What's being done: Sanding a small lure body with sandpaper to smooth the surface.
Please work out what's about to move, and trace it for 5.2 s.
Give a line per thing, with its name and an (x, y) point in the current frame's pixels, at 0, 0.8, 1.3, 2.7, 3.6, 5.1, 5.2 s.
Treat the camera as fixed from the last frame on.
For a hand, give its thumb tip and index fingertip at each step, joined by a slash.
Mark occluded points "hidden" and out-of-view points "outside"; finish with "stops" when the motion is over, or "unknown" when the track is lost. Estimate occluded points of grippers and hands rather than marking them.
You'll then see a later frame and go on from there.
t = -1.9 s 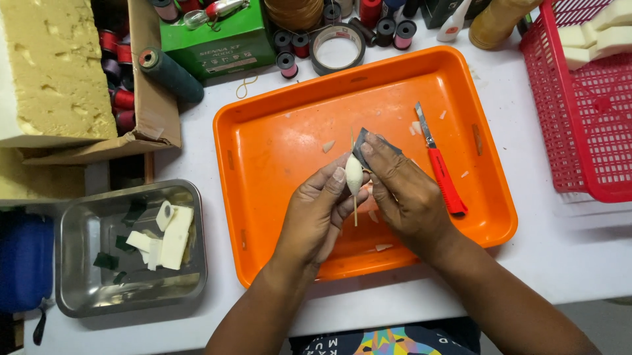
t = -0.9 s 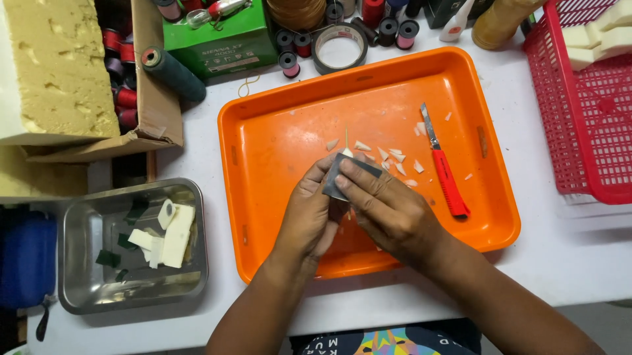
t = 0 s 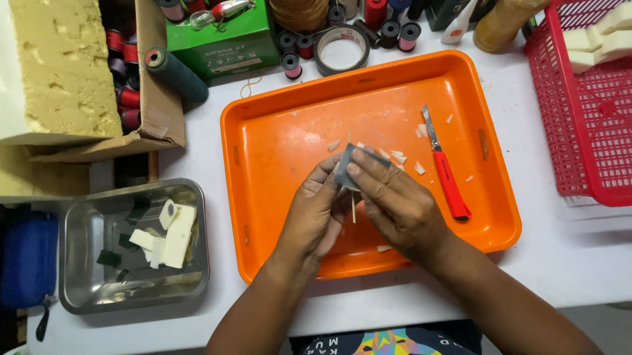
small gray sandpaper piece: (357, 167) (374, 154) (359, 173) (362, 157) (366, 158) (354, 175) (362, 165)
right hand: (362, 193)/(345, 169) (376, 176)/(361, 151) (365, 198)/(346, 177) (375, 177)/(358, 152) (370, 182)/(355, 158) (358, 201)/(338, 180) (368, 188)/(350, 165)

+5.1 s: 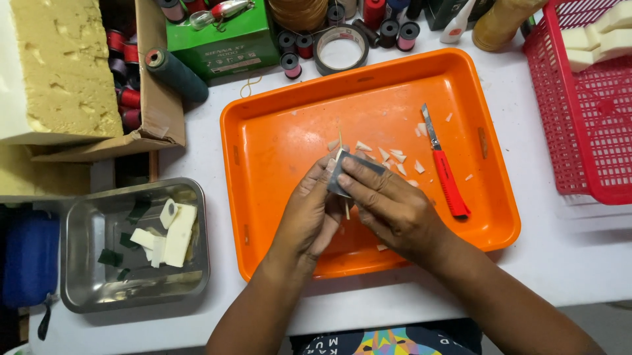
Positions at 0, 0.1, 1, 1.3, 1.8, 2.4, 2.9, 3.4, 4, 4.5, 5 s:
white foam lure body on a thin stick: (340, 168) (344, 168) (355, 169) (344, 160) (354, 173) (347, 161) (349, 164) (353, 166) (358, 173) (356, 169) (352, 170)
small gray sandpaper piece: (352, 175) (360, 164) (362, 155) (353, 172) (367, 154) (361, 164) (373, 149) (372, 150) (368, 154) (374, 150) (366, 157)
left hand: (335, 160)/(349, 148) (340, 164)/(353, 150) (352, 170)/(359, 146) (337, 166)/(343, 146) (349, 171)/(354, 150) (338, 166)/(346, 147) (340, 166)/(347, 147) (348, 170)/(353, 151) (351, 172)/(361, 156) (350, 171)/(362, 153) (344, 171)/(358, 152)
right hand: (355, 200)/(336, 179) (366, 187)/(348, 164) (377, 175)/(360, 150) (352, 198)/(335, 176) (373, 176)/(358, 152) (364, 191)/(345, 166) (384, 172)/(367, 146) (386, 170)/(371, 145) (374, 177)/(359, 152) (386, 170)/(370, 143) (376, 177)/(360, 153)

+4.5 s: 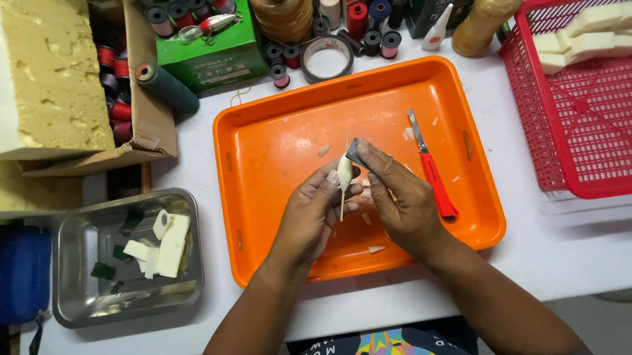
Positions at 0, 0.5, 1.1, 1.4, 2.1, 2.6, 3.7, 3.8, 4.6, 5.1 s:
white foam lure body on a thin stick: (345, 173) (341, 174) (334, 177) (330, 177) (339, 171) (342, 174) (340, 175) (340, 175) (339, 177) (333, 179)
small gray sandpaper piece: (359, 154) (352, 161) (348, 170) (345, 175) (363, 155) (352, 159) (355, 161) (356, 160) (353, 163) (344, 175)
left hand: (339, 175)/(351, 157) (333, 175)/(347, 157) (328, 171)/(344, 160) (325, 167)/(344, 158) (330, 172)/(344, 159) (336, 174)/(347, 160) (332, 173)/(344, 156) (331, 174)/(343, 157) (333, 172)/(344, 156) (331, 169)/(345, 158)
right hand: (372, 172)/(356, 147) (362, 179)/(347, 157) (346, 196)/(332, 173) (344, 201)/(326, 179) (368, 174)/(353, 150) (363, 178)/(348, 156) (359, 181)/(344, 157) (359, 182)/(344, 158) (356, 187)/(341, 164) (345, 199)/(327, 180)

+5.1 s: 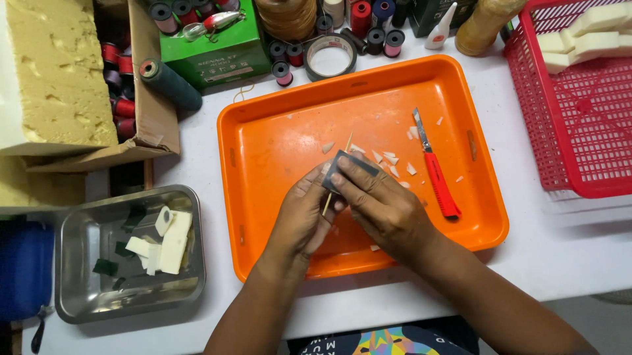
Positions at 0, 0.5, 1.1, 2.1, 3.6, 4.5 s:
small gray sandpaper piece: (347, 173) (360, 158) (354, 160) (350, 170) (356, 155) (359, 160)
right hand: (347, 197)/(330, 178) (363, 179)/(347, 157) (363, 179)/(346, 157) (353, 193)/(332, 176) (367, 176)/(350, 154) (363, 185)/(344, 163)

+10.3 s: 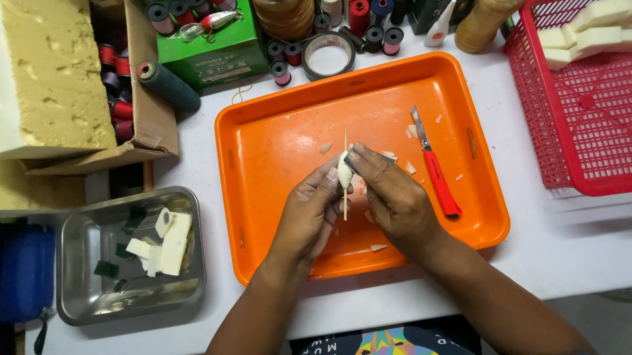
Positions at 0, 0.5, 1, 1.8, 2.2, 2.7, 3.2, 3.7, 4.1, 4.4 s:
right hand: (368, 178)/(347, 155) (363, 183)/(342, 162) (383, 166)/(365, 149) (366, 180)/(345, 165) (362, 184)/(343, 168) (361, 186)/(342, 170) (361, 183)/(340, 169) (369, 172)/(354, 152) (364, 179)/(345, 161) (356, 188)/(334, 175)

